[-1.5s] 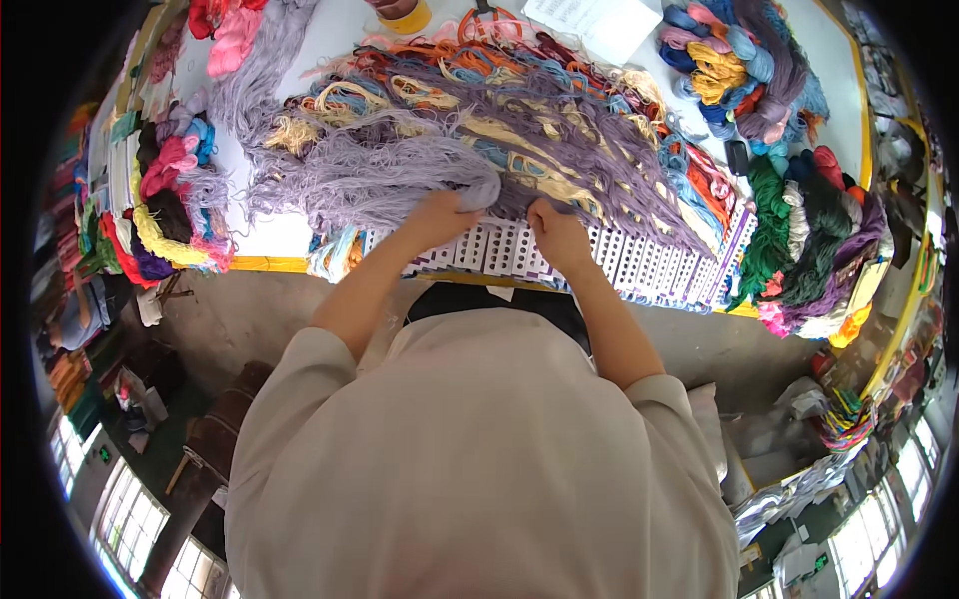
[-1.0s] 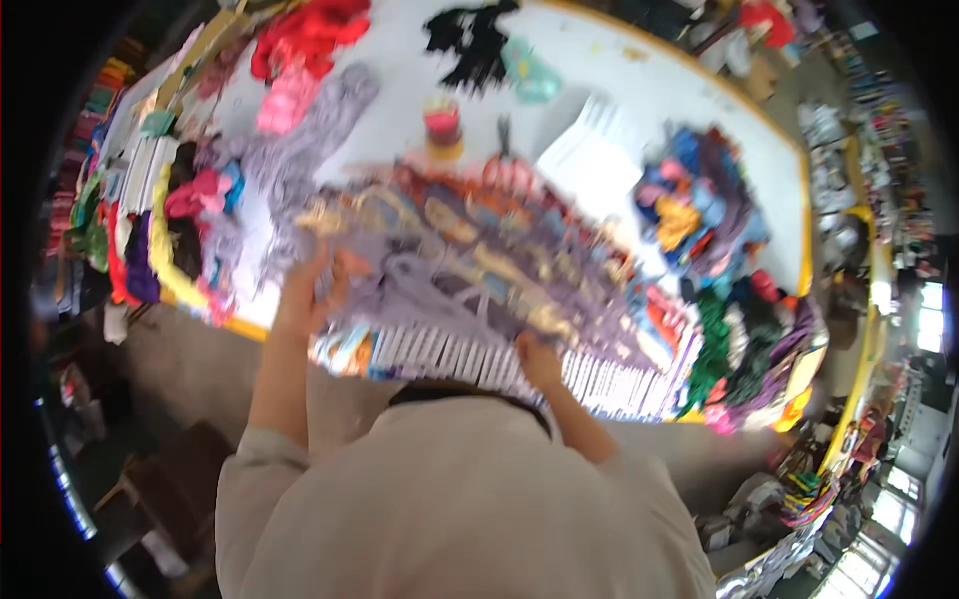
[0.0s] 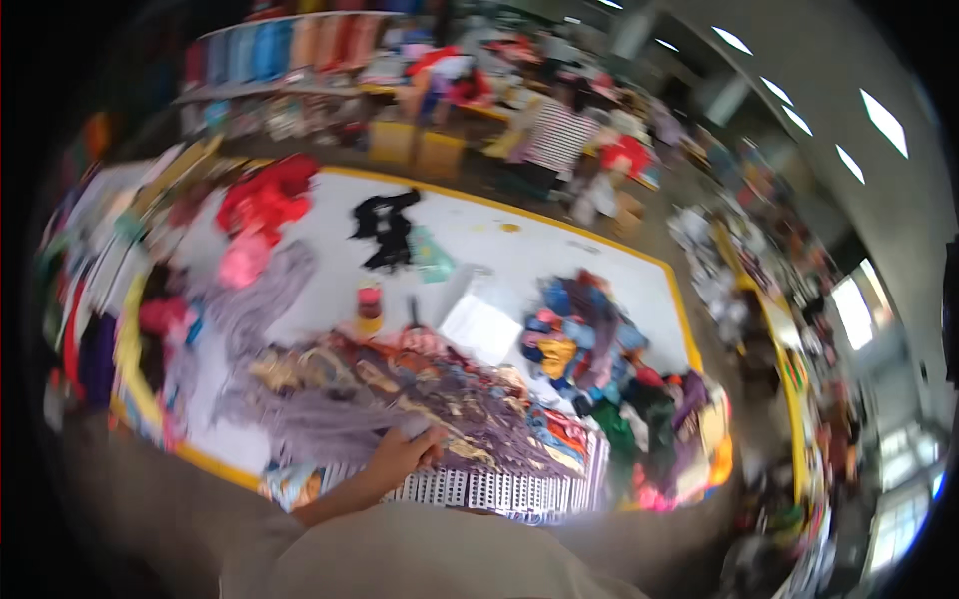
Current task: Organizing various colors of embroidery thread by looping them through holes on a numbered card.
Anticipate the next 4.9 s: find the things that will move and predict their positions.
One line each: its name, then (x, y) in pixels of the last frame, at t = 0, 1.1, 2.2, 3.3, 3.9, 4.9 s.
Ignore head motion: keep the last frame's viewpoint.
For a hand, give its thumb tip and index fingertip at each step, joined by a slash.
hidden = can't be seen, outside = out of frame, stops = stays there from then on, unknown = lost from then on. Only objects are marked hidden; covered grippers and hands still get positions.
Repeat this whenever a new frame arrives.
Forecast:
lavender embroidery thread bundle: (342, 427) (350, 437) (386, 412) (396, 417) stops
left hand: (438, 430)/(443, 439) (470, 433)/(466, 428) (462, 393)/(471, 390) (461, 395)/(478, 395) (477, 408)/(482, 401) (460, 394)/(484, 397)
right hand: (466, 495)/(454, 481) (485, 479)/(476, 470) (479, 398)/(476, 397) (488, 406)/(485, 407) (488, 408)/(484, 408) (482, 414)/(477, 408)

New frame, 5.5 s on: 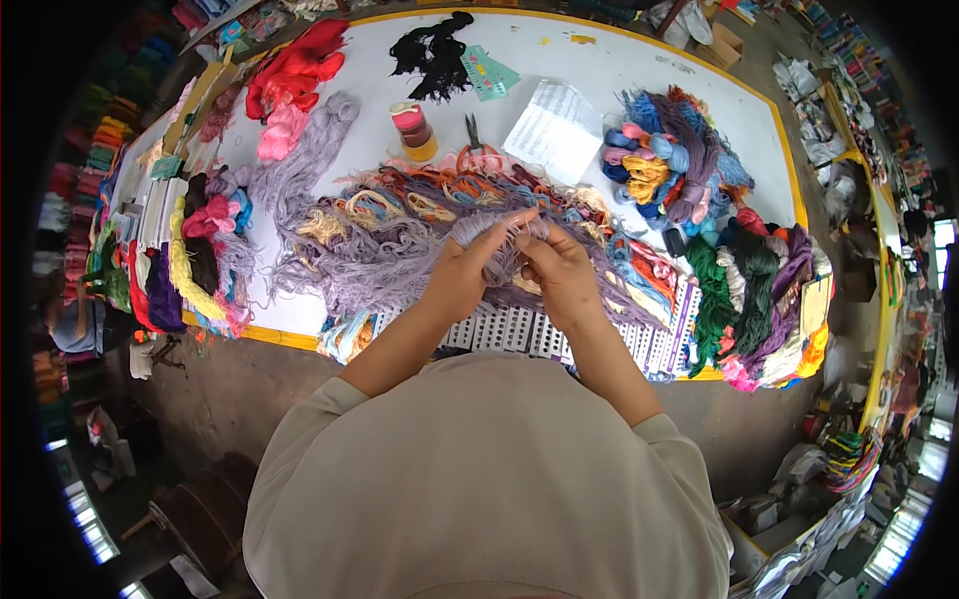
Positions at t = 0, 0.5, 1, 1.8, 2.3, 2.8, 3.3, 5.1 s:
lavender embroidery thread bundle: (412, 255) (407, 246) (350, 242) (443, 264) (430, 268) stops
left hand: (506, 231)/(529, 217) (437, 213)/(445, 212) (240, 188)/(238, 188) (518, 331)/(518, 336) (404, 249)/(420, 250) (510, 314)/(499, 327) (499, 315)/(493, 324) (506, 314)/(513, 324)
right hand: (522, 240)/(518, 233) (549, 269)/(547, 272) (760, 325)/(759, 324) (553, 336)/(550, 337) (744, 311)/(738, 310) (520, 312)/(523, 309) stops

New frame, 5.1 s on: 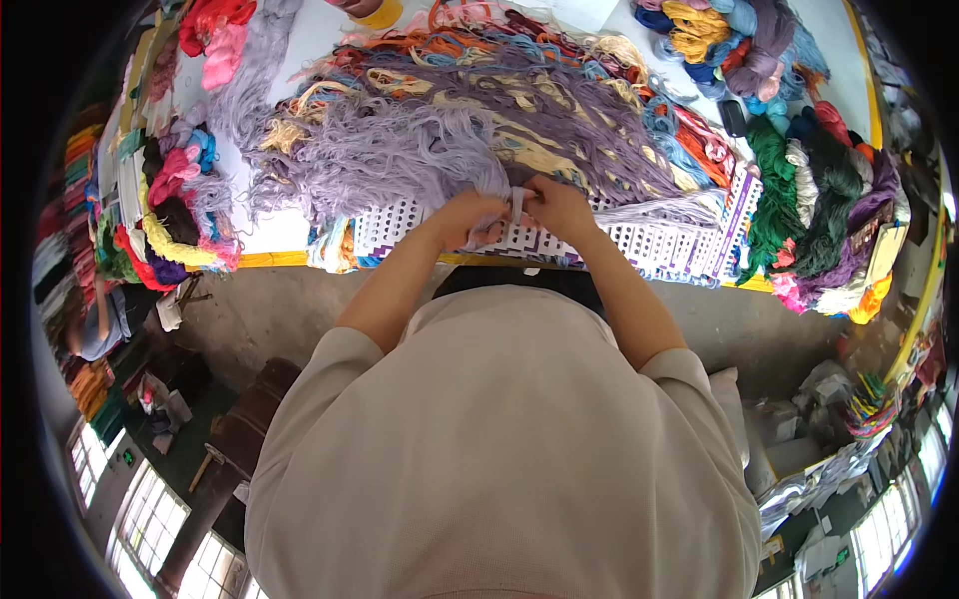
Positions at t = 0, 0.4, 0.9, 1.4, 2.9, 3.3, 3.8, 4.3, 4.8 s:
lavender embroidery thread bundle: (397, 157) (393, 152) (365, 160) (379, 156) (331, 179) (332, 181) stops
left hand: (505, 203)/(517, 213) (472, 182)/(481, 189) (472, 176)/(480, 178) (442, 181)/(438, 194) (465, 131)/(492, 112) (446, 123)/(499, 105) (440, 114)/(483, 98) (459, 129)/(488, 114) (450, 123)/(497, 117)
right hand: (525, 199)/(530, 194) (518, 201)/(528, 190) (520, 199)/(531, 192) (529, 191)/(528, 189) (529, 120)/(516, 126) (494, 143)/(489, 138) (504, 133)/(493, 126) (509, 134)/(500, 129) (500, 135)/(492, 126)

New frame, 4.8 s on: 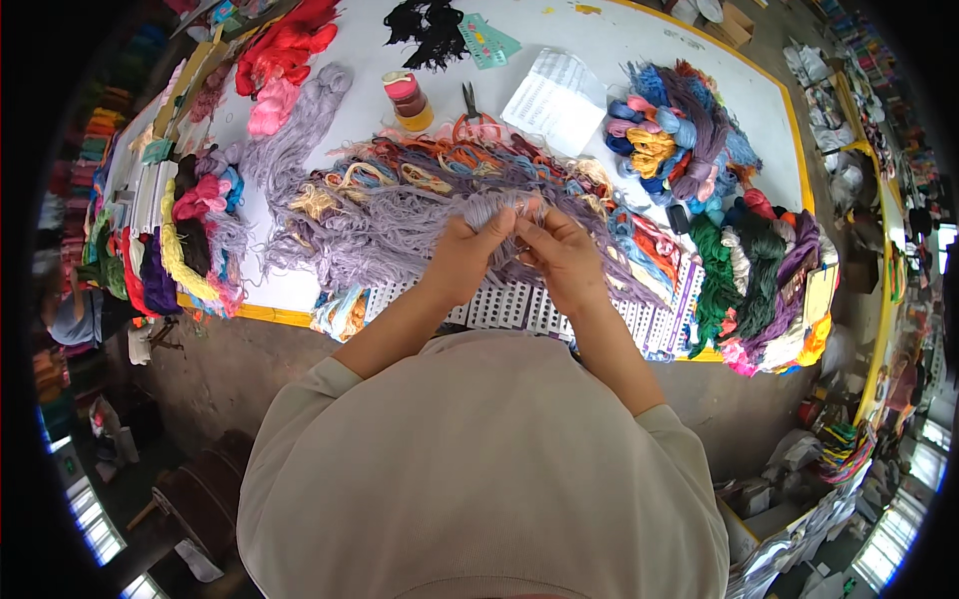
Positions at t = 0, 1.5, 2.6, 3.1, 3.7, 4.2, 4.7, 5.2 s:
lavender embroidery thread bundle: (412, 231) (397, 210) (410, 241) (418, 242) (404, 245) (422, 244) (414, 242) (384, 233)
left hand: (501, 206)/(524, 209) (312, 159)/(318, 161) (518, 291)/(510, 300) (519, 285)/(515, 299) (482, 275)/(483, 286) (520, 282)/(528, 286) (470, 271)/(467, 282) (333, 207)/(337, 211)
right hand: (527, 220)/(521, 214) (706, 253)/(698, 255) (526, 287)/(528, 286) (526, 285)/(527, 283) (527, 295)/(530, 288) (523, 293)/(526, 289) stops

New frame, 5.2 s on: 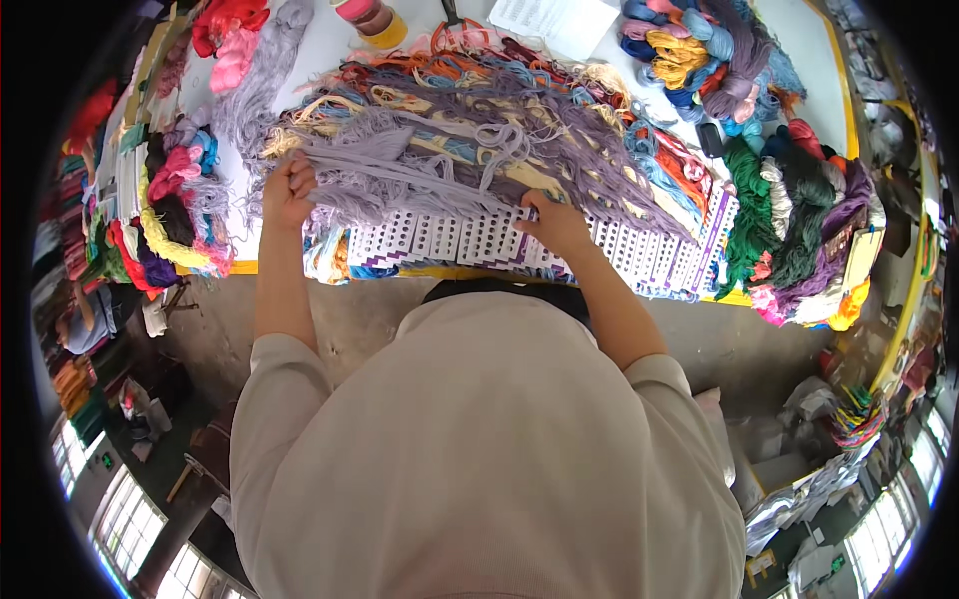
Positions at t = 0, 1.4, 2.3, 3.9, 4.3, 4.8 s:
lavender embroidery thread bundle: (360, 168) (354, 184) (357, 187) (371, 171) (387, 163) (357, 157)
left hand: (297, 151)/(302, 154) (500, 159)/(521, 145) (473, 163)/(518, 139) (488, 144)/(504, 134) (380, 101)/(390, 127) (223, 112)/(217, 124)
right hand: (520, 227)/(532, 208) (537, 160)/(528, 151) (510, 171)/(510, 166) (521, 165)/(515, 151) (607, 170)/(596, 177) (823, 251)/(822, 257)

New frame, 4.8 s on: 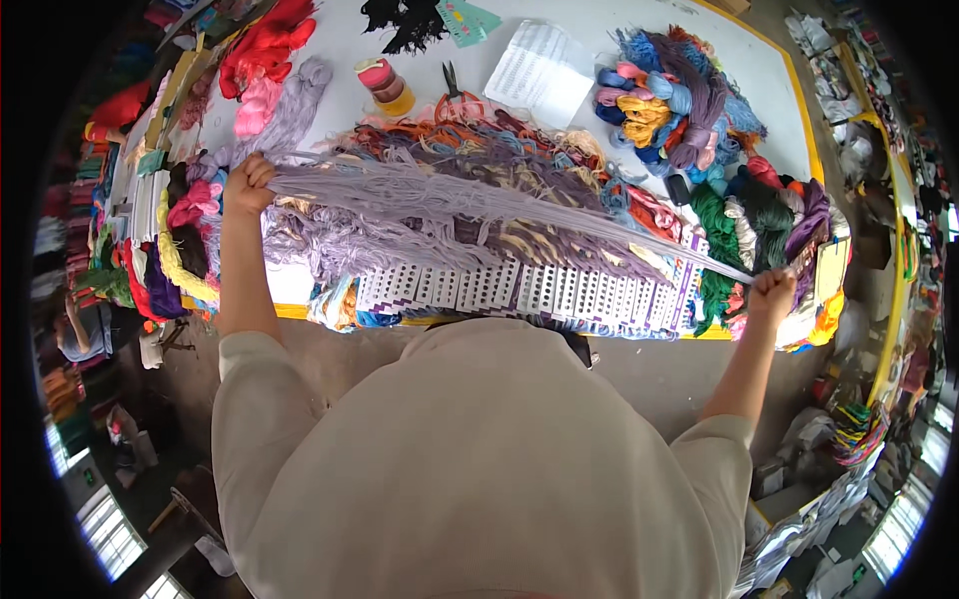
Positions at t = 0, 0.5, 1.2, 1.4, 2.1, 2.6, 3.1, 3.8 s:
lavender embroidery thread bundle: (375, 207) (369, 201) (408, 218) (400, 215) (411, 222) (400, 220) (380, 226) (389, 218)
left hand: (250, 155)/(244, 164) (418, 200)/(430, 193) (522, 276)/(517, 285) (496, 269)/(493, 275) (522, 284)/(534, 278) (446, 246)/(442, 259) (321, 198)/(326, 209) (489, 222)/(508, 207)
right hand: (786, 268)/(785, 273) (662, 282)/(659, 278) (531, 273)/(532, 269) (532, 274)/(532, 270) (533, 272)/(533, 277) (524, 286)/(534, 266) (525, 285)/(534, 265) (504, 224)/(501, 220)

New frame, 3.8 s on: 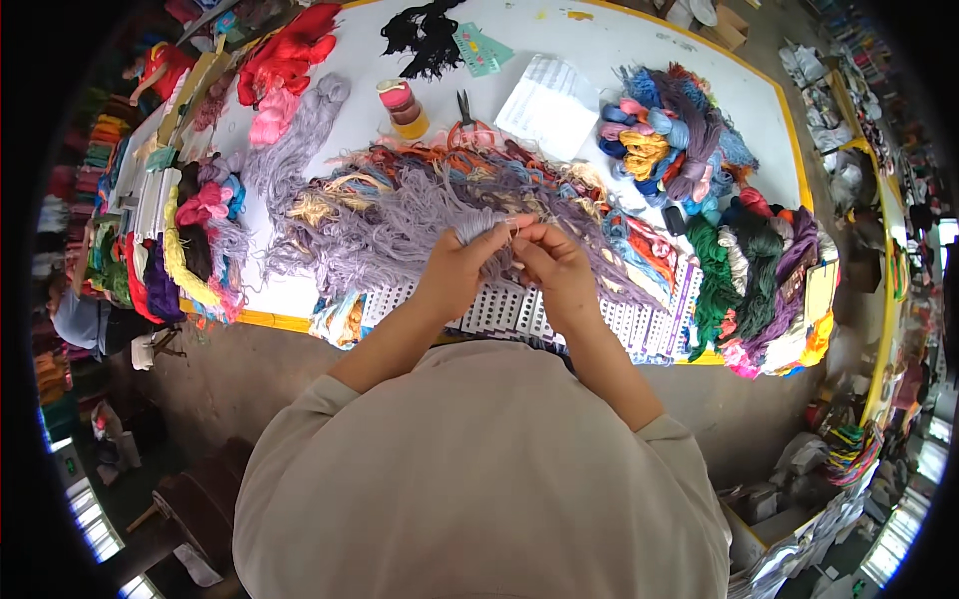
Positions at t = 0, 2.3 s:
lavender embroidery thread bundle: (412, 232) (350, 292)
left hand: (506, 241)/(522, 229) (352, 323)/(365, 312)
right hand: (518, 244)/(515, 241) (806, 332)/(792, 216)

